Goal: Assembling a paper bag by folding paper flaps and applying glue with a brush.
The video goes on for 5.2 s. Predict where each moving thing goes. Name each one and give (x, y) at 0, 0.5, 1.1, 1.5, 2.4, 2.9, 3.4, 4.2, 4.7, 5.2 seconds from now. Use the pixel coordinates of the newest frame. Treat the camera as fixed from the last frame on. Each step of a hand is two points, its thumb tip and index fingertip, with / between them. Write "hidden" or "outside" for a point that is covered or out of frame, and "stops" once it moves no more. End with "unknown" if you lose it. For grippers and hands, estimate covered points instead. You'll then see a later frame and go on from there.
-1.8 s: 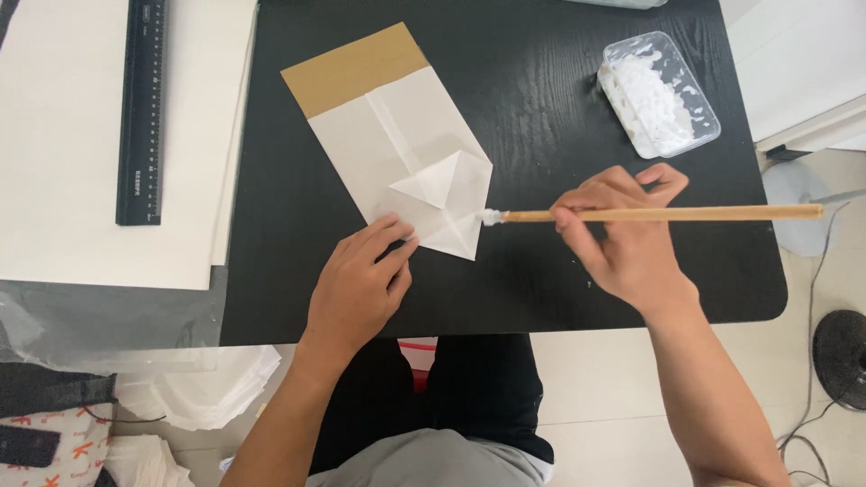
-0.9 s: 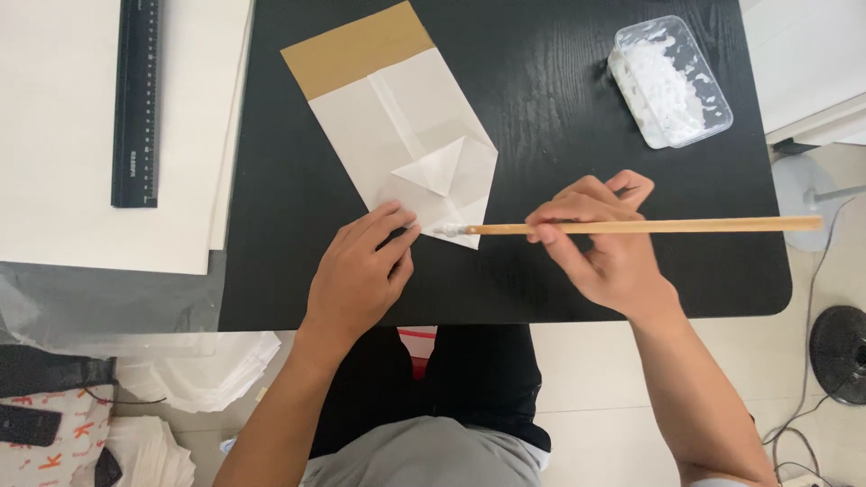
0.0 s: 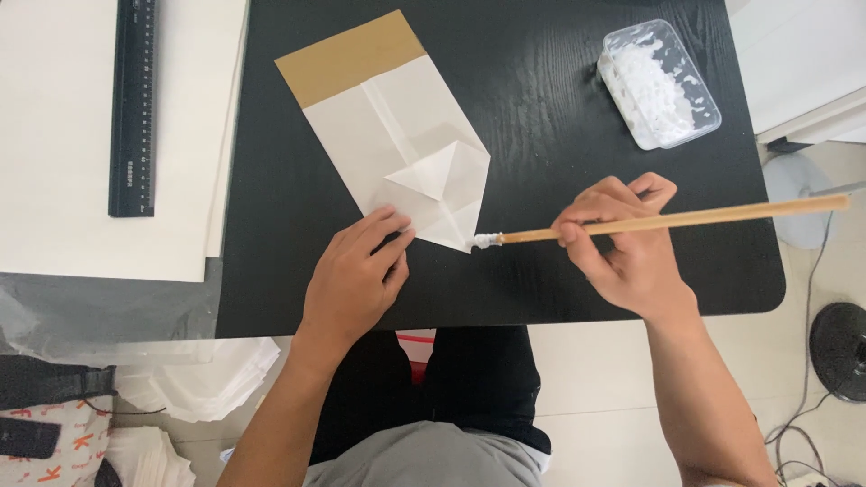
white paper bag with brown band: (387, 130) (387, 129) (387, 129) (386, 129) (388, 130) (388, 131) (413, 188) (417, 206) stops
wooden glue brush: (660, 221) (665, 208) (651, 223) (647, 227) (655, 229) (682, 215) (778, 128) (688, 168) stops
left hand: (401, 253)/(414, 237) (400, 253)/(414, 237) (400, 253)/(413, 237) (402, 253)/(414, 236) (402, 252)/(414, 237) (402, 253)/(414, 238) (436, 343)/(416, 280) (423, 331)/(407, 282) (422, 320)/(408, 301) (419, 324)/(420, 308)
right hand: (564, 220)/(558, 227) (563, 204)/(555, 211) (554, 223)/(548, 236) (551, 226)/(548, 240) (559, 227)/(555, 240) (585, 205)/(575, 213) (739, 107)/(739, 111) (782, 212)/(835, 141) (793, 257)/(835, 257) (528, 283)/(512, 267)

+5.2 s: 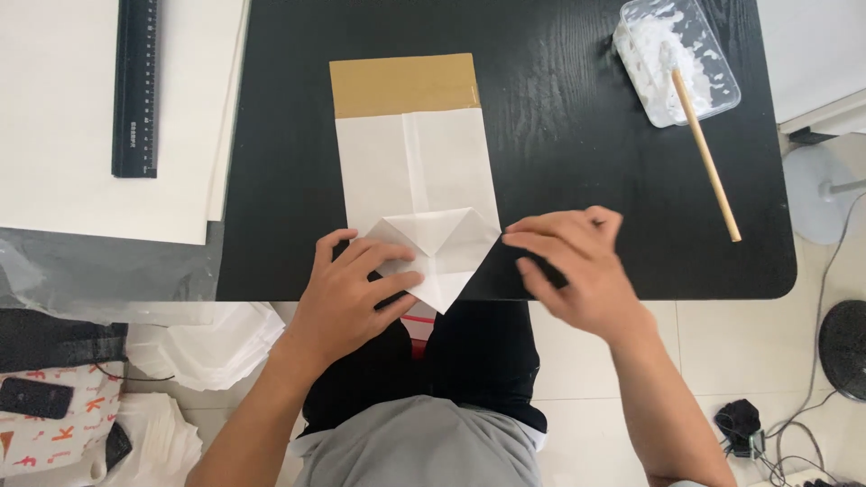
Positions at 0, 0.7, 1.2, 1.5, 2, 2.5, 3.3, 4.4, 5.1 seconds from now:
white paper bag with brown band: (415, 173) (413, 167) (410, 156) (411, 152) (409, 153) (401, 138) (396, 138) (428, 210) (405, 171)
left hand: (416, 295)/(417, 279) (411, 259)/(426, 246) (421, 258)/(424, 231) (412, 259)/(404, 253) (408, 243)/(416, 232) (411, 238)/(428, 212) (421, 222)/(410, 177) (411, 310)/(419, 305) (395, 222)/(406, 218)
right hand: (526, 256)/(510, 238) (446, 299)/(430, 271) (443, 289)/(437, 256) (454, 235)/(441, 218) (424, 273)/(418, 234) (436, 289)/(453, 237) (446, 212)/(445, 163) (500, 287)/(500, 285) (472, 255)/(476, 241)

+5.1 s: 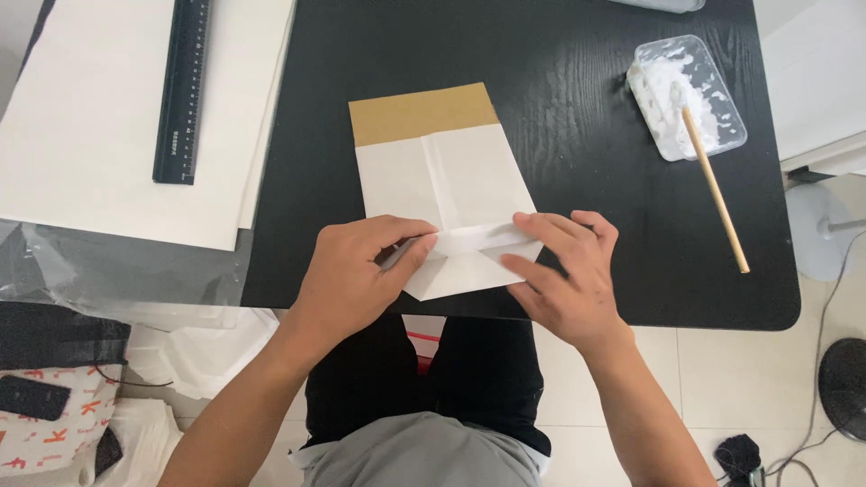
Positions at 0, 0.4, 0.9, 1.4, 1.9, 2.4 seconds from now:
white paper bag with brown band: (440, 191) (447, 183) (460, 240) (501, 239) (513, 200) (450, 182)
left hand: (430, 238)/(438, 234) (461, 291)/(462, 258) (409, 162)/(398, 137) (422, 172)/(400, 151) (427, 171)/(400, 125) (322, 106)/(306, 156)
right hand: (497, 273)/(502, 260) (494, 257)/(489, 238) (527, 304)/(529, 325) (586, 287)/(650, 239) (585, 277)/(590, 234) (546, 291)/(551, 287)

